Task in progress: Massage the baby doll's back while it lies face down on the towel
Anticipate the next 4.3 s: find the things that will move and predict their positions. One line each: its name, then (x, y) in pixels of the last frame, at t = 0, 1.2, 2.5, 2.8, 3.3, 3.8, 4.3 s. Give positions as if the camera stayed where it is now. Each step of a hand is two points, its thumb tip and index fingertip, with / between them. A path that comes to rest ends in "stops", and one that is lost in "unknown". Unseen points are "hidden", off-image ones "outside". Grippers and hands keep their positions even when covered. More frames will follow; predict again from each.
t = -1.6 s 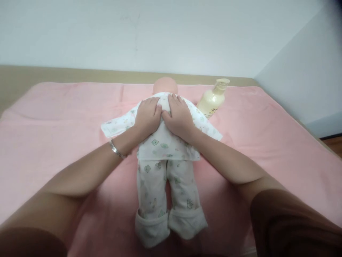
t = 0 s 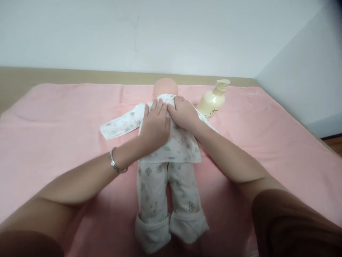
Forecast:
left hand: (166, 115)/(168, 104) (157, 108)/(161, 102) (157, 108)/(161, 101) (157, 108)/(159, 100) (189, 85)/(202, 92) (193, 62)/(221, 71) (167, 44)/(196, 61)
right hand: (170, 103)/(173, 100) (169, 112)/(158, 96) (166, 110)/(162, 94) (212, 68)/(217, 38) (201, 62)/(198, 84) (204, 65)/(200, 85) (204, 72)/(201, 87)

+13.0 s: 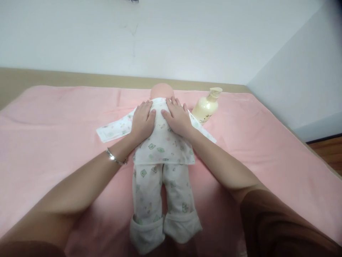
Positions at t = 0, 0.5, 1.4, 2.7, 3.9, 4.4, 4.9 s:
left hand: (154, 109)/(154, 103) (152, 110)/(154, 103) (151, 111)/(154, 105) (153, 110)/(155, 106) (158, 118)/(160, 108) (154, 111)/(155, 104) (154, 111)/(155, 105)
right hand: (162, 111)/(164, 100) (160, 114)/(155, 103) (156, 123)/(152, 111) (151, 124)/(151, 107) (163, 112)/(166, 102) (161, 119)/(162, 114) (162, 114)/(164, 102)

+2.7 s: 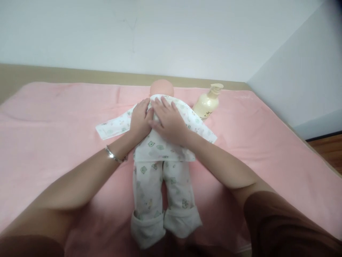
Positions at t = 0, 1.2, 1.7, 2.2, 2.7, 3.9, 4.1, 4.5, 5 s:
left hand: (152, 106)/(155, 103) (157, 114)/(160, 105) (154, 108)/(155, 101) (154, 107)/(154, 101) (156, 113)/(157, 102) (158, 112)/(156, 103) (160, 118)/(163, 111) (156, 109)/(153, 101) (158, 111)/(157, 102)
right hand: (150, 121)/(150, 103) (162, 108)/(166, 98) (160, 116)/(161, 111) (161, 111)/(164, 99) (162, 112)/(167, 101) (165, 111)/(164, 112) (168, 106)/(165, 105) (164, 111)/(165, 112) (165, 109)/(166, 106)

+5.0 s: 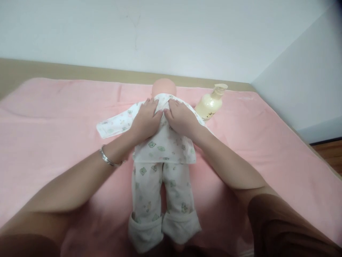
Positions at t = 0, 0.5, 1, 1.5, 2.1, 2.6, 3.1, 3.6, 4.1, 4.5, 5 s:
left hand: (160, 111)/(159, 101) (158, 110)/(157, 101) (158, 110)/(157, 102) (156, 111)/(158, 118) (160, 116)/(162, 121) (156, 110)/(162, 109) (156, 111)/(158, 104) (158, 109)/(159, 106) (156, 110)/(157, 102) stops
right hand: (167, 109)/(168, 106) (165, 107)/(169, 98) (165, 108)/(170, 98) (164, 115)/(165, 118) (166, 110)/(166, 104) (162, 115)/(160, 106) (163, 110)/(168, 98) (164, 111)/(166, 103) (163, 115)/(167, 110) (167, 105)/(170, 90) (167, 108)/(158, 99)

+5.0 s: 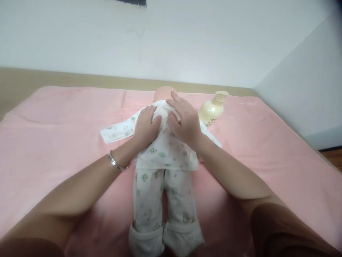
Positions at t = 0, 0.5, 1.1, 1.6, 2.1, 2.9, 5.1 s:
left hand: (158, 116)/(159, 108) (157, 116)/(158, 109) (157, 116)/(160, 109) (152, 108)/(156, 103) (188, 71)/(203, 80) (127, 42)/(166, 45) unknown
right hand: (169, 114)/(160, 106) (166, 118)/(159, 109) (169, 109)/(161, 100) (207, 78)/(201, 85) (206, 68)/(200, 94) (205, 74)/(211, 97) unknown

